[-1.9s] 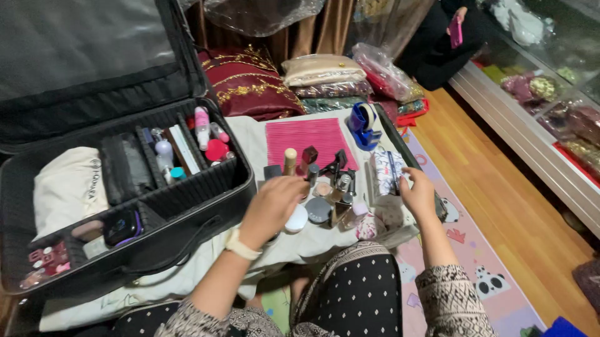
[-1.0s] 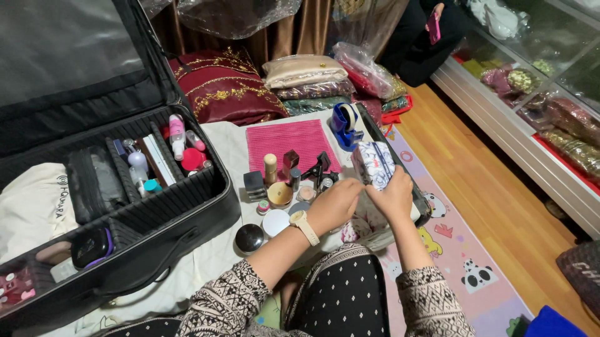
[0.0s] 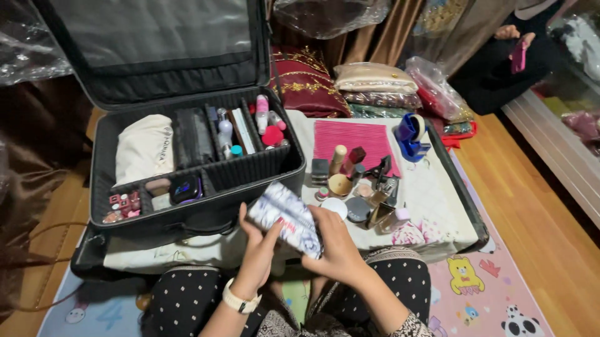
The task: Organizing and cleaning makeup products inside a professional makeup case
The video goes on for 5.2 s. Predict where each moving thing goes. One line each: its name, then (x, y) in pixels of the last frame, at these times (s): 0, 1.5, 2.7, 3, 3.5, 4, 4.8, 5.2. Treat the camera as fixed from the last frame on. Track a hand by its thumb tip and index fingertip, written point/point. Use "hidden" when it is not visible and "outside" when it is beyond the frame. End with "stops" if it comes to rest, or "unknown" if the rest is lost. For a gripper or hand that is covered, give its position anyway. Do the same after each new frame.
blue and white patterned tissue pack: (286, 220) (258, 240) (262, 239) (263, 237) (264, 236) (264, 237) stops
left hand: (278, 226)/(244, 206) (269, 257)/(267, 240) (291, 240)/(283, 232) (286, 232)/(285, 235) (286, 230)/(285, 234) (294, 235)/(282, 235) (279, 229)/(277, 232) (289, 236)/(278, 232)
right hand: (306, 258)/(307, 208) (269, 231)/(267, 224) (297, 239)/(297, 233) (298, 239)/(297, 234) (296, 235)/(298, 236) (295, 235)/(298, 236) (292, 233)/(295, 233) (297, 240)/(295, 238)

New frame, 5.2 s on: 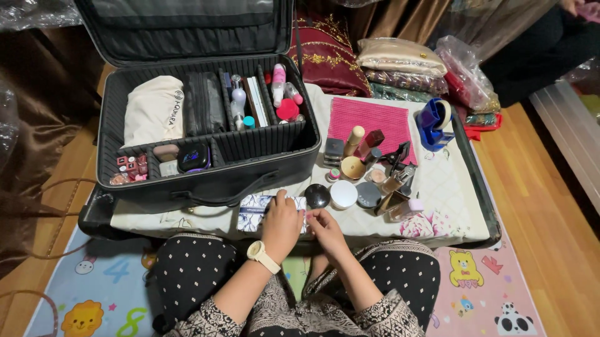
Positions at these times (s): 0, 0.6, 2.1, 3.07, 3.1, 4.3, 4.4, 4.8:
left hand: (301, 214)/(290, 208) (292, 214)/(289, 213) (243, 206)/(239, 209) (253, 214)/(249, 213) (257, 215)/(252, 215) (265, 218)/(269, 210) (266, 218)/(269, 212) (267, 213)/(269, 210)
right hand: (308, 218)/(306, 216) (300, 215)/(303, 211) (289, 234)/(292, 199) (287, 233)/(288, 199) (287, 233)/(286, 200) (280, 214)/(279, 207) (279, 211)/(278, 205) (282, 205)/(281, 199)

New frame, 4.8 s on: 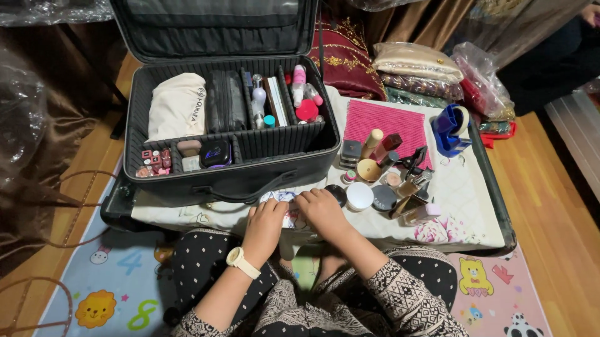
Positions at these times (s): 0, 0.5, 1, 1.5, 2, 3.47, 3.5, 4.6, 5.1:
left hand: (284, 212)/(286, 210) (281, 215)/(288, 211) (282, 213)/(284, 209) (283, 211)/(282, 208) (282, 212)/(280, 206) (278, 208)/(276, 198) (278, 208)/(276, 198) (271, 209)/(269, 208) (279, 209)/(275, 206)
right hand: (298, 205)/(298, 198) (302, 201)/(301, 199) (290, 205)/(292, 206) (296, 203)/(301, 202) (289, 212)/(286, 207) (285, 206)/(282, 204) (284, 206)/(282, 203) (298, 183)/(299, 181) (309, 183)/(303, 171)

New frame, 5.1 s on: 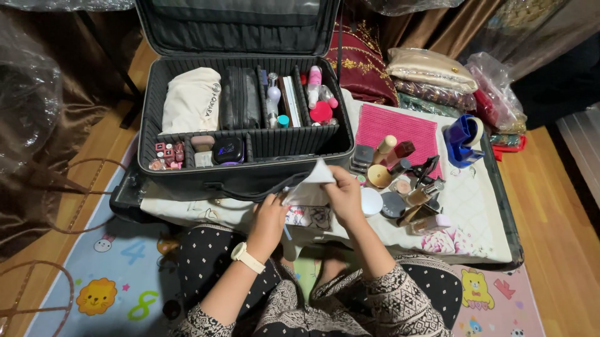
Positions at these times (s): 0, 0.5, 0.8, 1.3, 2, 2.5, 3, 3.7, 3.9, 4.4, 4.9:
blue and white patterned tissue pack: (302, 213) (302, 214) (307, 208) (315, 206) (291, 215) (291, 216) (298, 219) (292, 219) (293, 218) (321, 223) (431, 225)
white tissue sheet: (311, 186) (308, 196) (326, 186) (335, 185) (327, 176) (345, 182) (365, 195) (325, 253) (323, 251) (350, 261) (429, 279)
left hand: (289, 207)/(286, 203) (287, 210)/(287, 203) (287, 208)/(291, 199) (303, 196)/(298, 178) (305, 208)/(304, 206) (307, 208)/(304, 207) (300, 207)/(304, 203) (255, 214)/(261, 204) (254, 223)/(259, 206) (274, 224)/(284, 200) (379, 201)/(399, 194)
right hand: (322, 182)/(317, 171) (310, 196)/(309, 189) (332, 172)/(329, 170) (338, 191)/(368, 177) (335, 199)/(336, 196) (324, 202)/(331, 196) (368, 203)/(366, 198) (315, 244)/(325, 205) (311, 240)/(326, 201) (332, 245)/(359, 206) (421, 258)/(465, 226)

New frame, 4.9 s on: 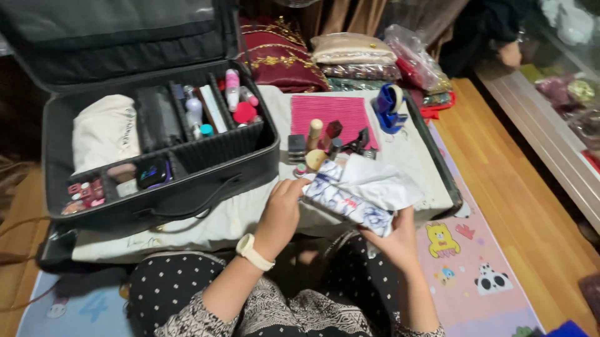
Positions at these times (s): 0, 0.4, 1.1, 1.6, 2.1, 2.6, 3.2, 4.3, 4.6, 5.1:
blue and white patterned tissue pack: (349, 200) (420, 183) (417, 169) (415, 170) (416, 175) stops
white tissue sheet: (372, 250) (444, 218) (430, 193) (419, 197) (428, 197) (421, 183) (363, 172) (248, 170) (244, 178) (250, 190)
left hand: (298, 191)/(314, 179) (354, 223)/(363, 218) (379, 232)/(389, 223) (400, 221)/(411, 201) (416, 213)/(421, 185) (409, 192)/(408, 168) (344, 185)/(351, 173) (221, 176)/(216, 158) (220, 177)/(227, 175) (231, 185)/(237, 179)
right hand: (361, 232)/(392, 192) (415, 208)/(464, 192) (409, 182)/(442, 186) (402, 186)/(431, 196) (441, 209)/(457, 204) (417, 193)/(443, 196) (354, 193)/(368, 190) (281, 163)/(274, 157) (269, 176)/(277, 151) (258, 215)/(275, 176)

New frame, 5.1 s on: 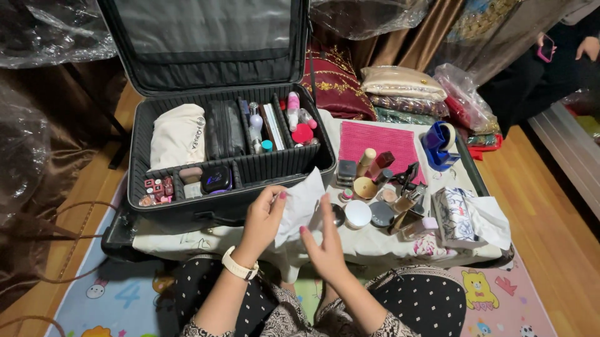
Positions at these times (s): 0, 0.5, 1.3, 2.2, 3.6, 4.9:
white tissue sheet: (299, 206) (298, 221) (310, 262) (299, 219) (277, 149) (325, 226)
small clear bottle with pink cap: (307, 119) (307, 119) (307, 119) (307, 119) (318, 130) (333, 222)
left hand: (283, 199)/(288, 194) (294, 207)/(290, 188) (299, 238)/(302, 241) (301, 217)/(296, 207) (265, 155)/(273, 143) (319, 238)/(322, 226)
right hand: (303, 231)/(324, 196) (312, 226)/(309, 220) (315, 256)/(314, 257) (312, 216)/(309, 209) (330, 126)/(330, 116) (343, 223)/(341, 221)

